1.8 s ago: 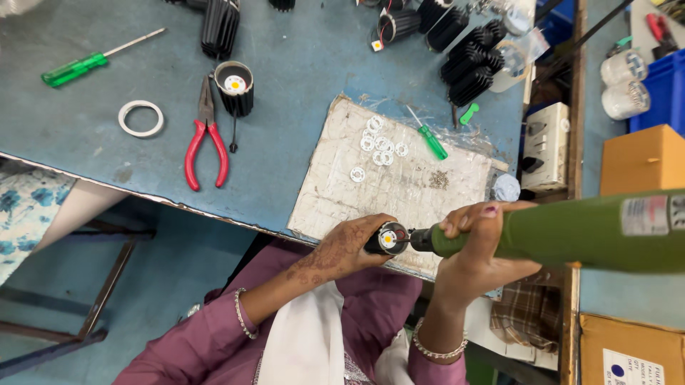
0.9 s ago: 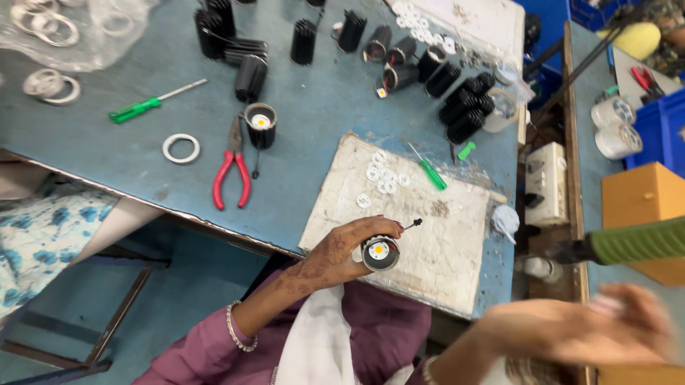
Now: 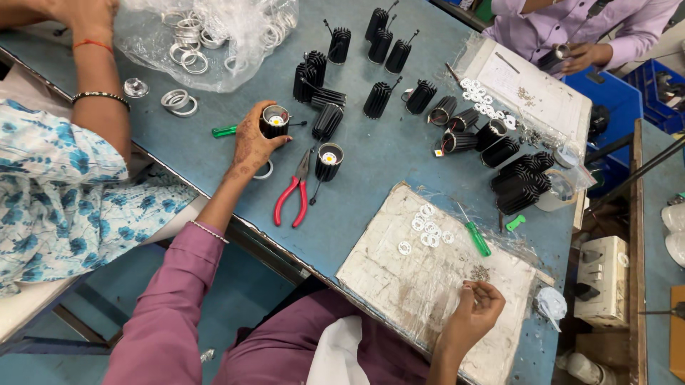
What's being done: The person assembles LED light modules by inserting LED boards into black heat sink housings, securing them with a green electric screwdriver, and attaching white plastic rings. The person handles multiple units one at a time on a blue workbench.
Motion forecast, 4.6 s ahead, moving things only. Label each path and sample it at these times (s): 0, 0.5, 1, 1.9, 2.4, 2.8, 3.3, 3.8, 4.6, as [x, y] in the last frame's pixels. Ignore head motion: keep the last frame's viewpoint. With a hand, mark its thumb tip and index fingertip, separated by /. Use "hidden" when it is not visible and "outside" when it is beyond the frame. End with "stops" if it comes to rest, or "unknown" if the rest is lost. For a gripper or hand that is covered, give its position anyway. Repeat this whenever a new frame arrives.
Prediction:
black heat sink housing with LED: [274, 121] [269, 150] stops
black heat sink housing with LED: [459, 142] [459, 142] [459, 142] [492, 156] [400, 321] [409, 328] [408, 324] [430, 373] [427, 355]
left hand: [300, 135]/[279, 89] [384, 345]/[415, 292] outside [521, 163]/[485, 140] [380, 278]/[378, 285] [417, 338]/[420, 329] [419, 337]/[422, 325] outside/[440, 361] [419, 383]/[438, 348]
right hand: [468, 288]/[482, 285] [461, 291]/[468, 289] [456, 289]/[459, 286] [474, 300]/[490, 298] [395, 343]/[426, 317] [402, 357]/[394, 343] [399, 372]/[384, 374] outside/[456, 384] [454, 368]/[451, 340]

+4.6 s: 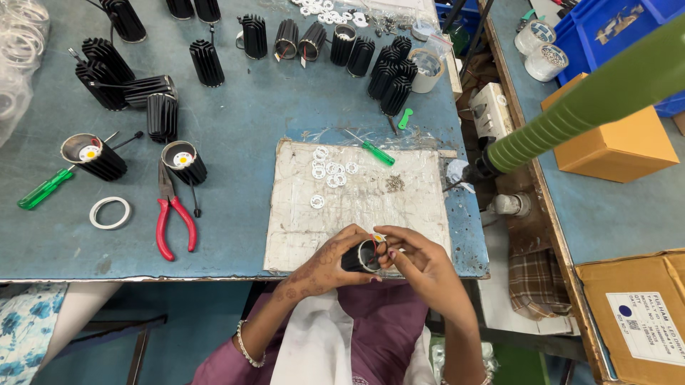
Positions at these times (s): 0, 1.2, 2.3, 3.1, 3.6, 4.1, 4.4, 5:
black heat sink housing with LED: [361, 258] [359, 253] [356, 244] [354, 250] [342, 245] [355, 246] [358, 249] [362, 249]
left hand: [372, 283]/[377, 243] [372, 278]/[379, 239] [370, 253]/[361, 218] [359, 248]/[368, 230] [355, 264]/[357, 206] [376, 259]/[351, 220] [363, 234]/[346, 199] [359, 236]/[371, 228]
right hand: [390, 253]/[378, 230] [403, 254]/[381, 246] [375, 221]/[371, 208] [364, 241]/[356, 226] [357, 245]/[359, 239] [369, 229]/[376, 213] [372, 235]/[378, 220] [383, 240]/[379, 223]

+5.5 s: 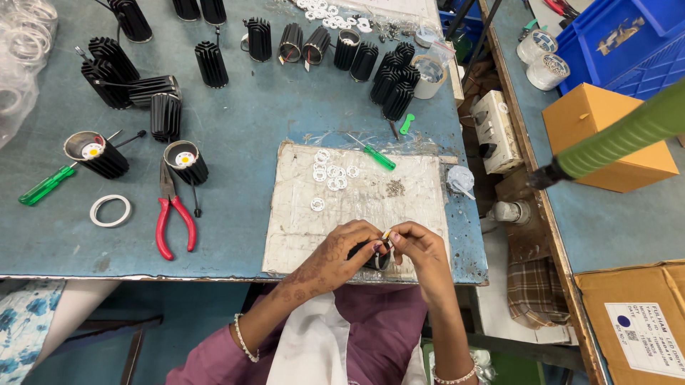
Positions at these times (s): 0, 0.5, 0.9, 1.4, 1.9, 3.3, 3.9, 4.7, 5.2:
black heat sink housing with LED: [371, 255] [361, 247] [341, 245] [336, 247] [334, 248] [339, 250] stops
small white plastic LED holder ring: [353, 171] [353, 171] [353, 171] [353, 171] [353, 171] [362, 232] [352, 232] [348, 236] [346, 238]
left hand: [377, 244]/[380, 247] [353, 238]/[358, 233] [336, 234]/[341, 237] [340, 235]/[330, 228] [333, 232]/[333, 228] [336, 234]/[342, 233] [333, 236]/[340, 233] [333, 239]/[340, 237] [337, 243]/[335, 239]
right hand: [393, 236]/[388, 235] [339, 263]/[361, 228] [342, 263]/[334, 220] [354, 235]/[353, 222] [347, 240]/[344, 223] [371, 233]/[370, 226] [363, 234]/[362, 224] [358, 235]/[355, 226] [356, 238]/[352, 229]

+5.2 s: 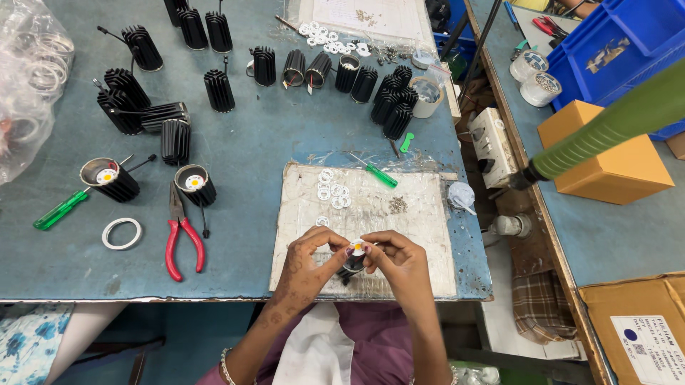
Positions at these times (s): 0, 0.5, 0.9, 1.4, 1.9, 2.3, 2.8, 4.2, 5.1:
black heat sink housing with LED: [351, 262] [352, 263] [352, 263] [350, 265] [352, 265] [351, 264] [350, 264] [338, 265] [337, 267]
small white plastic LED holder ring: [359, 247] [358, 248] [358, 247] [356, 246] [356, 253] [357, 256] [354, 255] [339, 258] [336, 259]
left hand: [349, 253]/[347, 249] [348, 252]/[344, 251] [348, 252]/[342, 249] [346, 251]/[345, 247] [349, 256]/[349, 248] [350, 260]/[346, 251] [345, 262]/[348, 252] [330, 263]/[333, 254] [327, 264]/[331, 255]
right hand: [366, 248]/[362, 239] [369, 248]/[363, 247] [369, 248]/[364, 247] [367, 251]/[362, 245] [370, 264]/[363, 253] [367, 261]/[362, 250] [372, 257]/[369, 247] [466, 202]/[461, 201] [468, 215]/[467, 213]

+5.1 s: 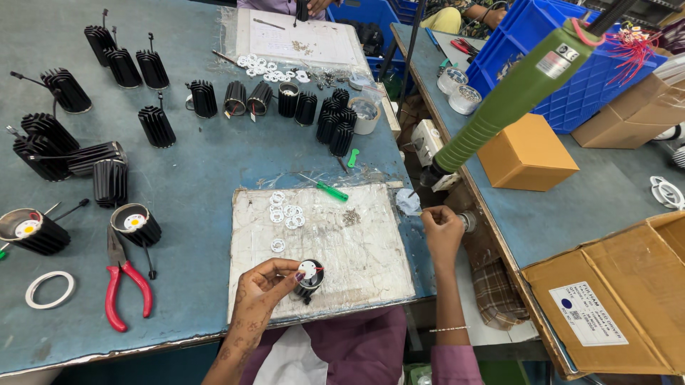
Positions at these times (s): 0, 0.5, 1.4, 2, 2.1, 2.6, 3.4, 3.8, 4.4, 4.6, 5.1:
thin paste applicator stick: [415, 209] [415, 208] [376, 236] [326, 262] [325, 264] [312, 276] [327, 269] [325, 267] [411, 222] [412, 214] hidden
right hand: [426, 212]/[425, 210] [424, 211]/[424, 207] [399, 239]/[392, 233] [348, 265]/[344, 258] [344, 270]/[342, 260] [334, 291]/[327, 282] [349, 277]/[347, 269] [350, 269]/[345, 263] [419, 225]/[415, 223] [424, 216]/[424, 212] [330, 271]/[320, 256]

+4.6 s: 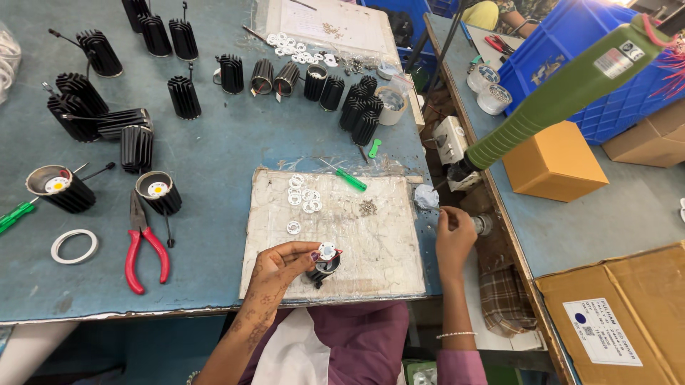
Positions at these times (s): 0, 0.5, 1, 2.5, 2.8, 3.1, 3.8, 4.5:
black heat sink housing with LED: [322, 265] [322, 267] [324, 266] [322, 264] [328, 280] [327, 281] [327, 278] [326, 285]
small white plastic LED holder ring: [326, 251] [327, 252] [329, 249] [334, 249] [337, 273] [331, 277] [327, 277] [323, 282]
left hand: [313, 257]/[321, 249] [313, 258]/[321, 250] [316, 260]/[317, 245] [339, 283]/[315, 223] [341, 298]/[324, 242] [337, 302]/[322, 250] [314, 305]/[328, 291] [316, 320]/[337, 291]
right hand: [445, 212]/[445, 208] [349, 256]/[341, 241] [343, 252]/[335, 245] [344, 252]/[342, 252] [347, 273]/[345, 272] [338, 274]/[340, 272] [335, 274]/[337, 271] [337, 314]/[334, 316]

